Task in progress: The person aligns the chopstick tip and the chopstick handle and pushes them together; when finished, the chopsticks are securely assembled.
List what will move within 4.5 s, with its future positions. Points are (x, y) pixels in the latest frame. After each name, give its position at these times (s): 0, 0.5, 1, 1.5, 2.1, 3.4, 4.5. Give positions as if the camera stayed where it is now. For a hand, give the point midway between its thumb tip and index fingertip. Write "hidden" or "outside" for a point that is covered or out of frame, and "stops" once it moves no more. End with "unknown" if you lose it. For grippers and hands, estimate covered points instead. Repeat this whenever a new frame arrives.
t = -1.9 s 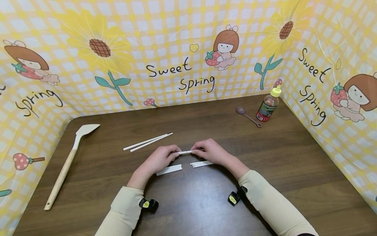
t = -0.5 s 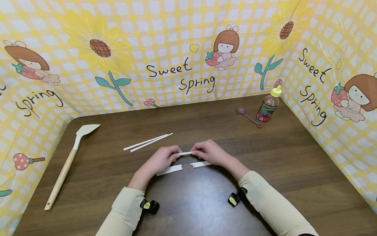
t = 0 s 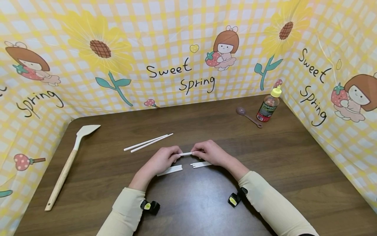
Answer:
white chopstick handle: (177, 155) (177, 155) (176, 154) (173, 153) (161, 148) (146, 146) (145, 147)
white chopstick tip: (197, 153) (198, 152) (198, 151) (194, 148) (180, 142) (167, 137) (166, 138)
left hand: (175, 155) (176, 155) (174, 154) (170, 152) (156, 147) (150, 147) (166, 163)
right hand: (186, 154) (186, 153) (185, 152) (188, 146) (191, 142) (189, 146) (191, 159)

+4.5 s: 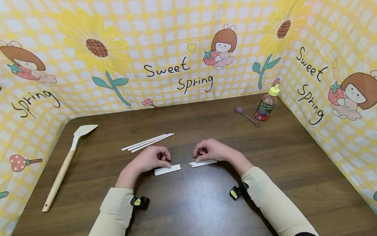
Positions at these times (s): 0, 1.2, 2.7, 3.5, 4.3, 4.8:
white chopstick handle: (167, 167) (166, 160) (164, 151) (169, 153) (172, 154) (173, 154)
white chopstick tip: (201, 161) (199, 156) (199, 149) (197, 150) stops
left hand: (164, 163) (163, 161) (164, 151) (168, 152) (171, 154) (172, 154)
right hand: (189, 159) (190, 157) (187, 149) (186, 150) stops

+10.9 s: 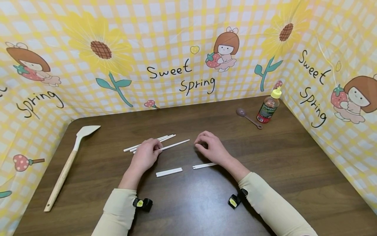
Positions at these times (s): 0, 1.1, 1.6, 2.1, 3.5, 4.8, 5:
white chopstick handle: (160, 149) (147, 148) stops
white chopstick tip: (180, 143) (168, 139) stops
white chopstick handle: (169, 171) (169, 171) (169, 171) (169, 171) (169, 160) (168, 153) (168, 154)
white chopstick tip: (205, 165) (205, 165) (205, 165) (205, 165) (202, 156) (200, 150) (199, 151)
left hand: (156, 149) (144, 148) (161, 154) (169, 164) (167, 158) (168, 152) (169, 153)
right hand: (189, 145) (189, 147) (190, 156) (192, 161) (192, 157) (189, 150) (188, 151)

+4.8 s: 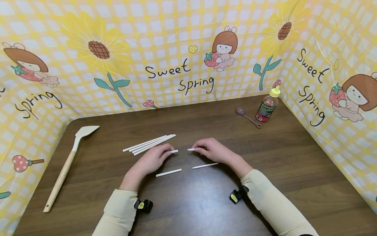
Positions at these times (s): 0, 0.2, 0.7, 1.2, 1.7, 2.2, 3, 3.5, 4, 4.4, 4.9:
white chopstick handle: (167, 153) (167, 154) (170, 155) (172, 156) stops
left hand: (167, 152) (168, 153) (170, 155) (172, 156) stops

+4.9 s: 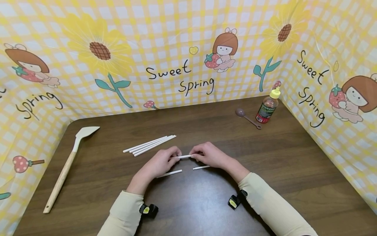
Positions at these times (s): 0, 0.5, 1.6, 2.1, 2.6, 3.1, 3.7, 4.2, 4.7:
white chopstick handle: (176, 158) (175, 158) (160, 153) (153, 150) (151, 151) stops
white chopstick tip: (197, 155) (197, 154) (182, 145) (173, 142) stops
white chopstick handle: (169, 174) (169, 174) (169, 174) (169, 174) (169, 174) (169, 174) (169, 173) (169, 170) (169, 159)
white chopstick tip: (205, 167) (205, 167) (205, 167) (205, 167) (205, 167) (205, 167) (205, 167) (204, 163) (202, 154)
left hand: (174, 157) (173, 158) (156, 152) (149, 150) (151, 149) (165, 157) (169, 171) (168, 168) (168, 157)
right hand: (184, 156) (184, 155) (186, 147) (186, 148) (187, 148) (189, 157) (192, 167) (192, 165) (189, 156)

